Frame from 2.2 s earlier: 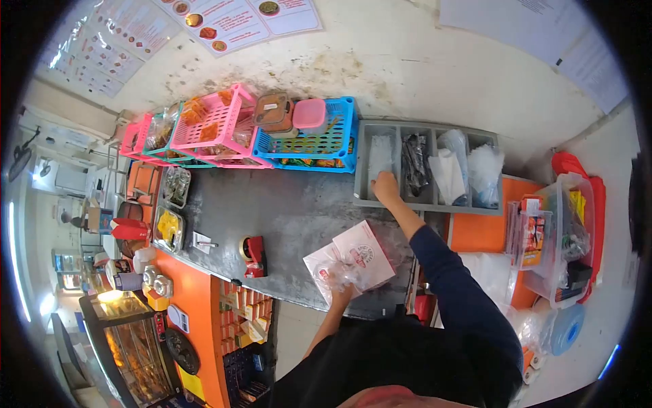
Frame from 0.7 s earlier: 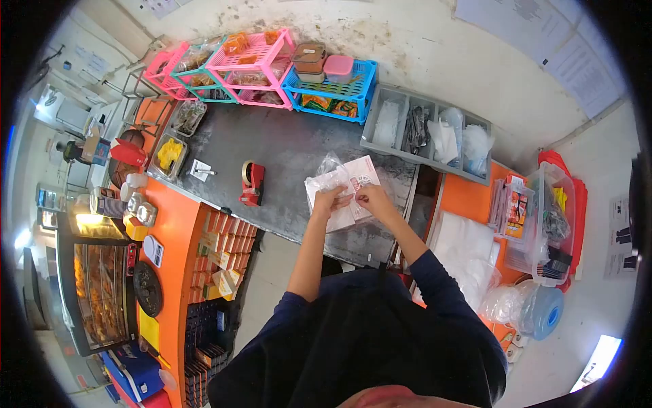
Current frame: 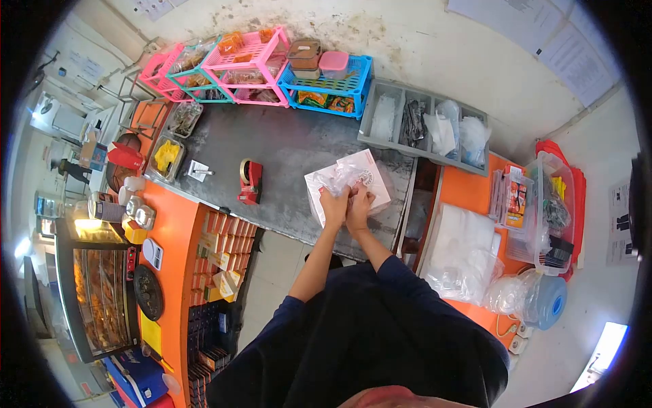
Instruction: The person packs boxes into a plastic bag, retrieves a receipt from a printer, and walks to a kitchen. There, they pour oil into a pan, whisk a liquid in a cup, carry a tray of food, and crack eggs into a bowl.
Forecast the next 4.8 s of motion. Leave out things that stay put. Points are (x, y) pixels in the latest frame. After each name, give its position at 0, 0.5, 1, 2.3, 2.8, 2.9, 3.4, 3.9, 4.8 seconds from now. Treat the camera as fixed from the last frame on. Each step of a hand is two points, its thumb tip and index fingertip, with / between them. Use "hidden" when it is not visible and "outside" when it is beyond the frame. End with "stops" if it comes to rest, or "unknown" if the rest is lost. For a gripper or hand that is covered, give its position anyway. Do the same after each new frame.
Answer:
left hand: (347, 185)/(337, 187) (343, 192)/(338, 188) (342, 190)/(337, 190) (343, 187)/(340, 192) (348, 185)/(338, 178) (348, 186)/(338, 178) (349, 184)/(339, 178) (349, 189)/(339, 181) (191, 204)/(192, 202)
right hand: (348, 190)/(356, 183) (355, 185)/(364, 173) (352, 198)/(363, 184) (352, 185)/(365, 177) (354, 182)/(355, 159) (353, 181)/(352, 158) (357, 185)/(347, 164) (357, 174)/(361, 146) (245, 206)/(246, 201)

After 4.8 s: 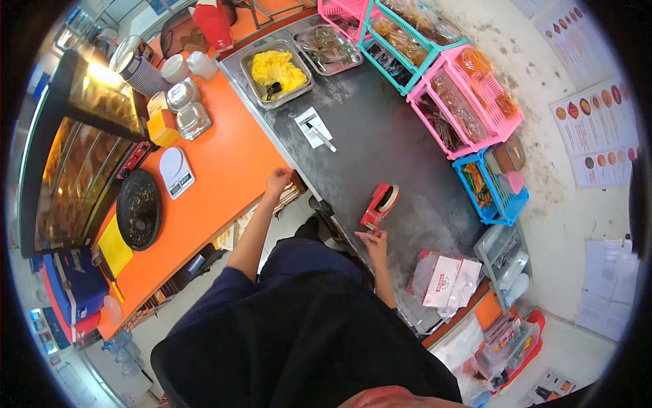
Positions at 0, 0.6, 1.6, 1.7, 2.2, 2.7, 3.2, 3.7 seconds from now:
white order slip with black print: (313, 128) (312, 119) (343, 183) (344, 183) (426, 203) (515, 294) (463, 282) (470, 289)
left hand: (290, 171)/(290, 167) (316, 114)/(310, 110) (343, 184)/(354, 170) (343, 190)/(354, 168) (424, 220)/(435, 185) (516, 285)/(521, 279) (478, 264)/(481, 254) (418, 250)/(410, 250)
right hand: (364, 231)/(365, 224) (388, 231)/(381, 230) (374, 219)/(370, 216) (370, 227)/(369, 223) (401, 258)/(393, 260) (494, 314)/(483, 318) (458, 302)/(448, 305) (458, 289)/(473, 278)

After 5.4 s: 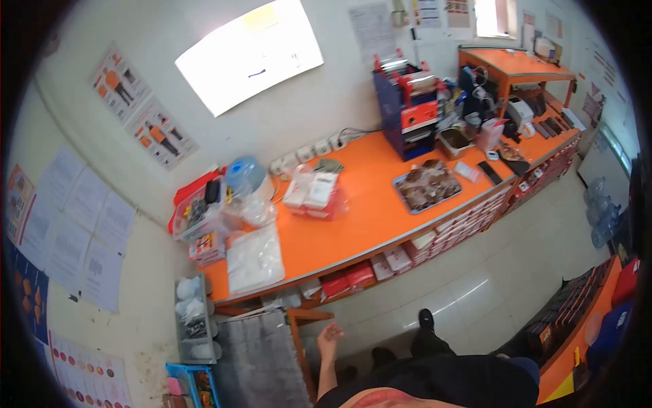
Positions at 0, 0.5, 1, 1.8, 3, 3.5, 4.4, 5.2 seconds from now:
small white printer receipt: hidden (529, 130) (529, 130) (524, 132) (527, 131) (530, 126) (528, 130) (544, 126)
small stack of white paper slips: hidden (510, 52) (510, 52) (510, 52) (510, 52) (510, 52) (511, 54) (574, 110)
left hand: (342, 331)/(336, 321) (504, 256)/(502, 247) (546, 184)/(544, 182) (528, 130)/(517, 134) (528, 128)/(523, 131) (529, 122)/(526, 124) (526, 124)/(523, 127) (540, 122)/(538, 123)
right hand: (490, 348)/(487, 348) (518, 308)/(514, 308) (572, 312)/(568, 315) (595, 212)/(596, 214) (530, 107)/(524, 103) (530, 114)/(525, 112) (511, 52)/(507, 49) (574, 108)/(572, 106)

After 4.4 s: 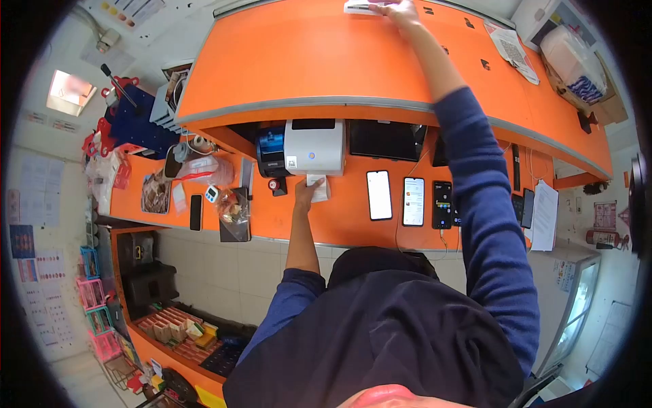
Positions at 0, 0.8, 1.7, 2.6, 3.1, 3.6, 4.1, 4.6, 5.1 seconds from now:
small white printer receipt: (318, 188) (347, 209) outside hidden hidden hidden hidden hidden hidden
small stack of white paper slips: (364, 7) (451, 269) outside hidden hidden hidden hidden hidden hidden
gray trash bin swing lid: hidden hidden outside (388, 405) hidden hidden hidden hidden hidden
left hand: (320, 176)/(318, 174) (339, 197)/(338, 194) (466, 405)/(470, 404) (475, 391)/(476, 388) outside outside outside outside outside
right hand: (368, 3)/outside (463, 268)/(464, 257) outside (395, 391)/(389, 390) outside outside outside outside outside

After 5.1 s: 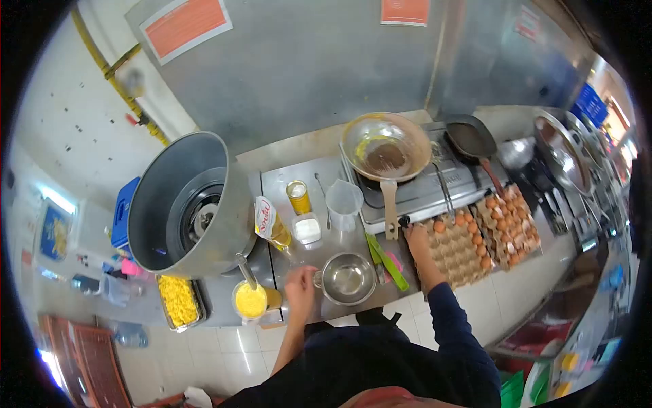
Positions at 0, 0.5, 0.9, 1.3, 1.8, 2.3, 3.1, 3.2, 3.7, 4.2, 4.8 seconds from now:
yellow cooking oil pouch: (272, 224) (272, 224) (273, 221) (280, 208) (361, 205) (367, 199) (367, 183) (370, 176) (368, 175) (372, 174) (368, 178)
left hand: (310, 268)/(312, 268) (270, 213)/(257, 211) (264, 210)/(261, 211) (264, 189)/(266, 183) (373, 134)/(362, 138) (389, 132)/(381, 132) (385, 112)/(376, 111) (387, 104)/(377, 105) (386, 102)/(376, 104) (389, 103)/(379, 104) (385, 109)/(376, 110)
right hand: (410, 224)/(413, 225) (403, 223)/(406, 223) (412, 224)/(415, 220) (415, 206)/(416, 203) (394, 213)/(381, 189) (400, 189)/(387, 185) (402, 170)/(385, 168) (403, 166)/(387, 163) (399, 165)/(381, 162) (403, 166)/(384, 166) (399, 170)/(376, 183)

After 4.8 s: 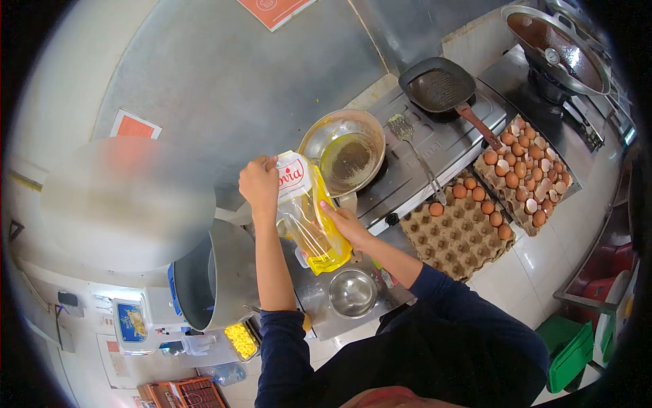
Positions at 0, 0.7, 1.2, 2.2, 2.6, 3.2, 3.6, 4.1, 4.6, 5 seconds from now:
yellow cooking oil pouch: (310, 213) (231, 226) (276, 274) (270, 287) (270, 287) hidden hidden hidden hidden hidden
metal tray of scrambled eggs: (241, 340) (241, 340) (241, 340) (241, 340) (238, 338) (239, 340) (236, 343) outside outside hidden
left hand: (273, 156)/(268, 159) (198, 230)/(200, 230) (252, 272)/(251, 273) (260, 378)/(265, 377) (241, 355)/(250, 354) (233, 363)/(240, 361) (232, 367)/(237, 367) outside outside unknown
right hand: (324, 201)/(317, 217) (381, 331)/(396, 331) (358, 334)/(362, 333) (163, 386)/(159, 385) (132, 368)/(130, 367) (220, 320)/(226, 315) (219, 323)/(223, 318) outside outside unknown

